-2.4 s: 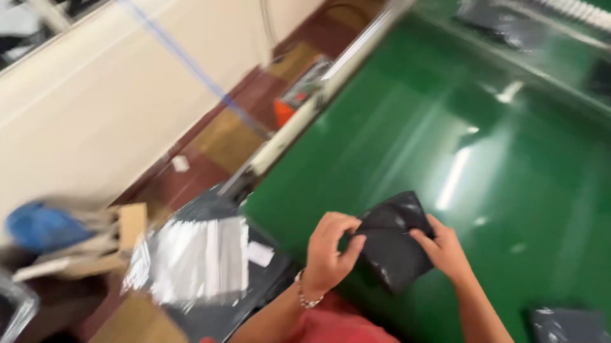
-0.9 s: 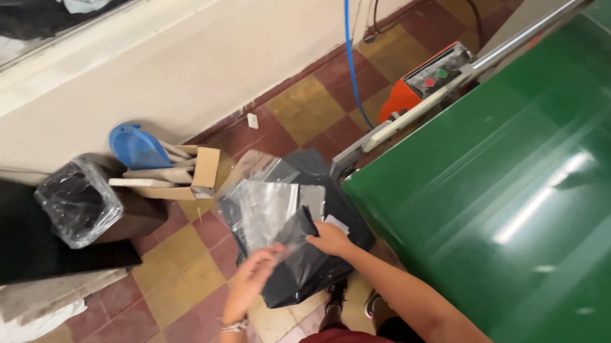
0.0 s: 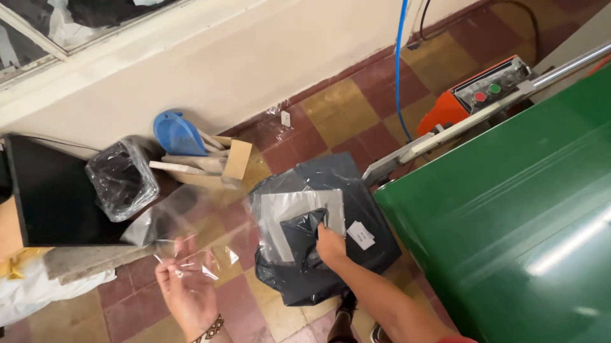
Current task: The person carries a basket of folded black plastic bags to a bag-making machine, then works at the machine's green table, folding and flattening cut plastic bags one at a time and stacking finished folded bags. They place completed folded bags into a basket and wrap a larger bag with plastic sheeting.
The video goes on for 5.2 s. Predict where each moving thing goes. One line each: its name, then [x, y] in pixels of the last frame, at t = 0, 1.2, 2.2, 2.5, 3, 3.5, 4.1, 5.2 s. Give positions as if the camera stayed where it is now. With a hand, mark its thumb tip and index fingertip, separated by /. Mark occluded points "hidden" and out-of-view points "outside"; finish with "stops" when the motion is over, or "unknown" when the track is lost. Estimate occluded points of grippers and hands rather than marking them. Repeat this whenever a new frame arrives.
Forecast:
folded black plastic bag: [304, 238] outside outside outside outside outside outside [587, 297]
clear plastic sleeve: [186, 233] outside outside outside [610, 282] outside outside [590, 277]
left hand: [179, 266]/[176, 263] [592, 338]/[592, 332] outside outside [576, 321]/[571, 319] outside/[607, 325] outside [568, 320]/[583, 321]
right hand: [319, 239]/[321, 225] outside outside outside outside outside outside [587, 331]/[589, 322]

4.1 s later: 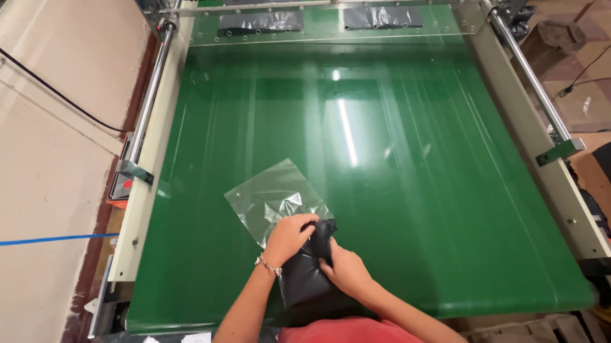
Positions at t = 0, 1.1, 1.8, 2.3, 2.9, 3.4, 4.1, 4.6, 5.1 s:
folded black plastic bag: [309, 267] [287, 221] [259, 216] [259, 216] [259, 216] [259, 216] [259, 216] [259, 216] [253, 220]
clear plastic sleeve: [277, 203] [274, 212] [269, 223] [269, 223] [269, 223] [269, 223] [270, 221] [266, 219] [261, 222]
small white paper label: hidden hidden hidden hidden [202, 337] outside [318, 280] [307, 256] [248, 224]
left hand: [311, 228]/[318, 221] [285, 252]/[288, 244] outside [197, 340]/outside [203, 334]/[180, 336] [187, 342]/[186, 342] [283, 274]/[280, 271] [288, 251]/[287, 254] [282, 258]/[280, 261]
right hand: [322, 262]/[326, 240] [310, 234]/[308, 226] [318, 245]/[314, 235] outside outside outside [323, 279]/[325, 279] [314, 255]/[314, 256] [268, 237]/[264, 220]

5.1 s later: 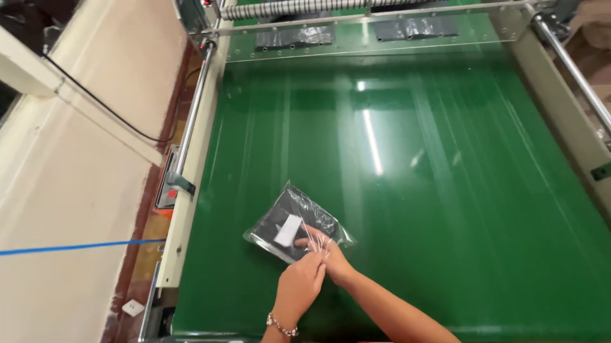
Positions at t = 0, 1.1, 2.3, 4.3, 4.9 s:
folded black plastic bag: [291, 226] [340, 239] outside hidden hidden
clear plastic sleeve: [298, 229] [336, 231] outside hidden hidden
small white paper label: [288, 230] hidden outside hidden hidden
left hand: [322, 265]/[320, 268] [361, 224]/[352, 224] outside outside outside
right hand: [307, 243]/[302, 226] [351, 272]/[379, 236] outside outside outside

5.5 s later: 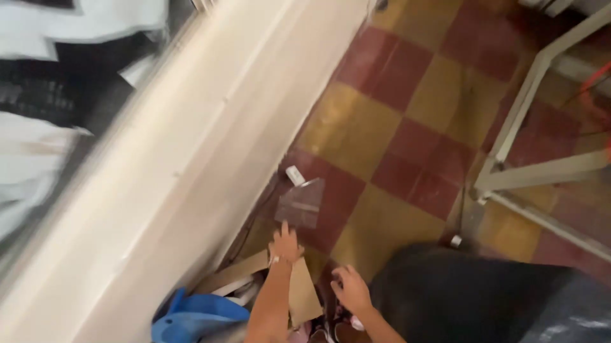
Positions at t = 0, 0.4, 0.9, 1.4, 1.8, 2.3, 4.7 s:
clear plastic sleeve: [300, 203] [300, 203] [295, 204] [324, 245] outside outside outside
left hand: [303, 253]/[294, 238] [297, 202]/[297, 199] [292, 202]/[293, 192] [340, 269]/[344, 268] outside outside unknown
right hand: [334, 287]/[334, 281] [347, 264]/[346, 261] [350, 254]/[349, 247] [347, 265]/[342, 252] outside outside outside

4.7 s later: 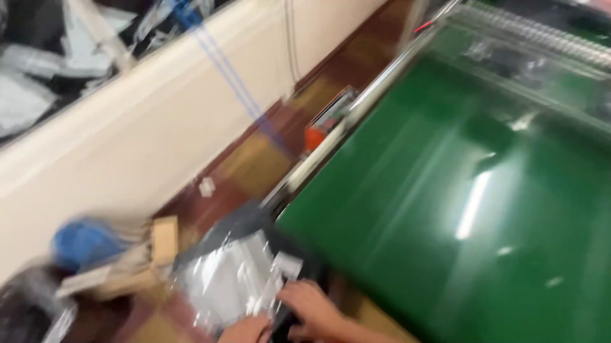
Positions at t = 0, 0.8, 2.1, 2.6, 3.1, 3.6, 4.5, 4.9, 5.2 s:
clear plastic sleeve: [243, 291] [231, 308] hidden hidden hidden hidden hidden hidden hidden
right hand: [288, 329]/[278, 297] [253, 301]/[253, 295] outside outside outside outside outside outside outside

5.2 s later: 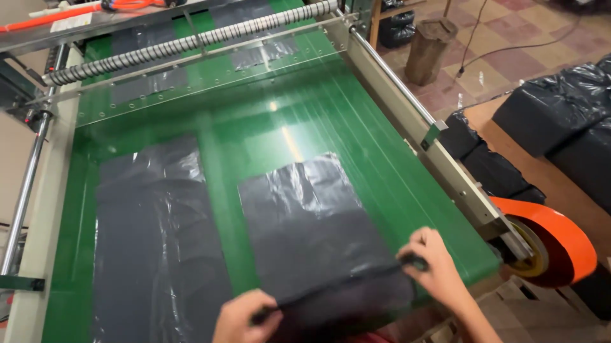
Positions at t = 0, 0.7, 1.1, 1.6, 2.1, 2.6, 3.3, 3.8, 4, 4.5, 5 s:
long black plastic bag: [320, 243] [309, 234] [313, 236] [309, 237] [317, 255] [328, 256] [331, 263] [356, 250] [353, 249] stops
left hand: [281, 312]/[276, 307] [240, 214]/[241, 216] [278, 226]/[274, 216] [247, 231]/[283, 225] [243, 259]/[252, 251] [333, 257]/[322, 227] [319, 327]/[313, 322] [326, 244]/[315, 255] [321, 250]/[309, 250] outside/[196, 324] [203, 326]/[201, 314]
right hand: [403, 269]/[399, 258] [323, 173]/[329, 169] [317, 181]/[314, 164] [321, 184]/[319, 179] [381, 253]/[367, 249] [300, 253]/[301, 224] [320, 316]/[310, 295] [376, 256]/[360, 256] [394, 263]/[390, 259] [237, 305]/[230, 292] [218, 310]/[181, 304]

